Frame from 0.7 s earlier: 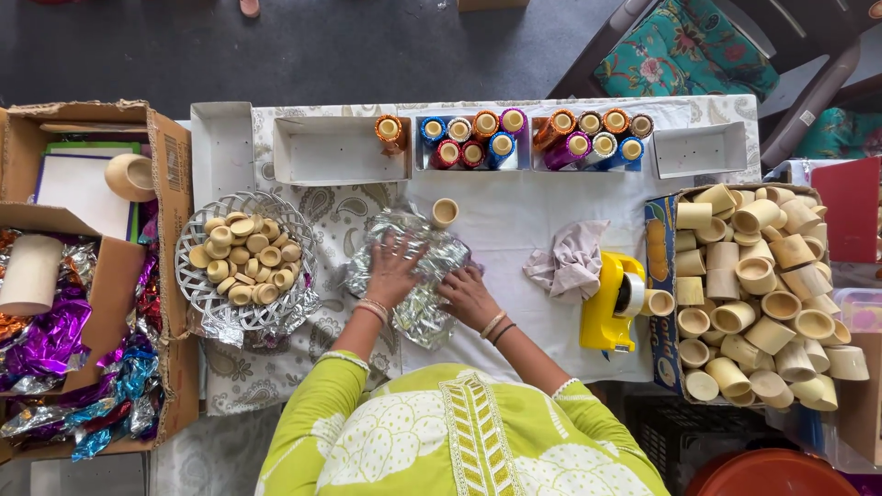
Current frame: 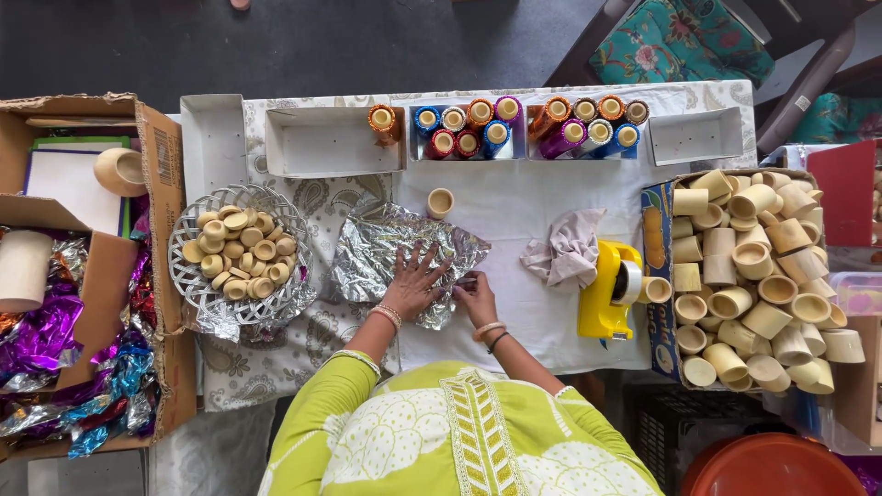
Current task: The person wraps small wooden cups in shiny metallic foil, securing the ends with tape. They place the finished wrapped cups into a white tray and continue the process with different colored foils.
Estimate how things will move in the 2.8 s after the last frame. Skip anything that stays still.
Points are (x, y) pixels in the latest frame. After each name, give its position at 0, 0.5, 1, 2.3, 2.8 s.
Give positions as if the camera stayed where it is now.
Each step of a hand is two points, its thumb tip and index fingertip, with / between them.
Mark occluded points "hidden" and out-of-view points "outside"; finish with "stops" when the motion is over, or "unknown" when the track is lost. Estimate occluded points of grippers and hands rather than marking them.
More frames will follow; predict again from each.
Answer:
silver foil sheet with purple underside: (407, 263) (403, 260) (408, 268) (449, 267) (438, 267)
left hand: (443, 289)/(451, 259) (443, 288)/(447, 257) (445, 287)/(441, 252) (423, 294)/(428, 264) (442, 269)/(459, 244)
right hand: (457, 286)/(464, 275) (470, 276)/(470, 279) (477, 265)/(478, 267) (530, 247)/(539, 240) (504, 260)/(518, 241)

